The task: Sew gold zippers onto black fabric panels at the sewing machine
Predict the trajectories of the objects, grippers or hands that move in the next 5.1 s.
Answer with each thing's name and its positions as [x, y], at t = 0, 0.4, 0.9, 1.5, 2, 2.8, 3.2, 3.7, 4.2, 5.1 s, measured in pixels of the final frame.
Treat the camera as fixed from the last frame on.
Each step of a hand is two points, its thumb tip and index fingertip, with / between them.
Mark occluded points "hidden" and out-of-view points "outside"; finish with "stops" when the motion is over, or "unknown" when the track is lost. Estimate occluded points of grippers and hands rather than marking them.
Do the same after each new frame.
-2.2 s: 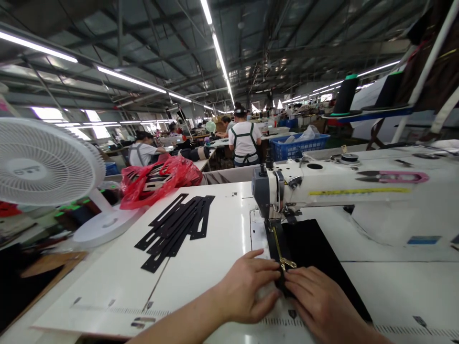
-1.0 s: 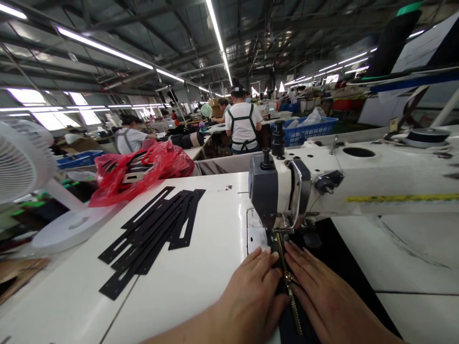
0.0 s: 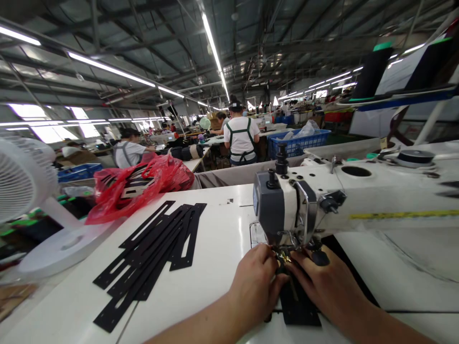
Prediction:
black fabric panel with gold zipper: [319, 272] [317, 275] [316, 275] [325, 274] [323, 264] [316, 261] [313, 258] [311, 255] [311, 254] [314, 251]
left hand: [280, 277]/[281, 272] [288, 285]/[294, 282] [285, 288]/[291, 278] [286, 300]/[293, 296] [282, 282]/[290, 278] [281, 276]/[284, 276] [281, 270]/[284, 271] [280, 266]/[284, 267] stops
right hand: [296, 259]/[292, 259] [293, 255]/[298, 259] [298, 263]/[295, 257] [312, 317]/[290, 296] [305, 290]/[284, 274] [308, 277]/[287, 265] [304, 267]/[285, 260] [302, 262]/[286, 260] stops

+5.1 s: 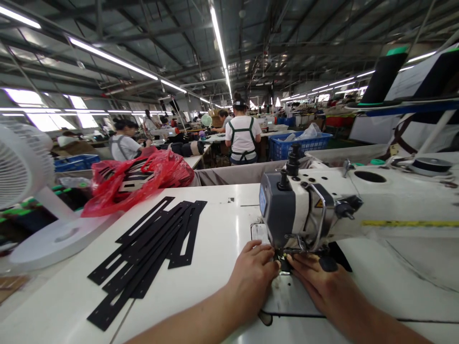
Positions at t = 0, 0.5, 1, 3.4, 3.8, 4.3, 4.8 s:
black fabric panel with gold zipper: [317, 256] [351, 283] [377, 330] [362, 329] [359, 307] [355, 307] [350, 307]
left hand: [281, 269]/[282, 271] [314, 329]/[317, 296] [308, 298]/[318, 296] [282, 289]/[285, 279] [280, 283]/[284, 273] [280, 279]/[282, 271] [278, 278]/[281, 269]
right hand: [302, 267]/[285, 261] [361, 325]/[339, 308] [309, 309]/[287, 328] [325, 253]/[320, 254] [303, 278]/[285, 262] [302, 278]/[285, 259] [299, 271]/[286, 260]

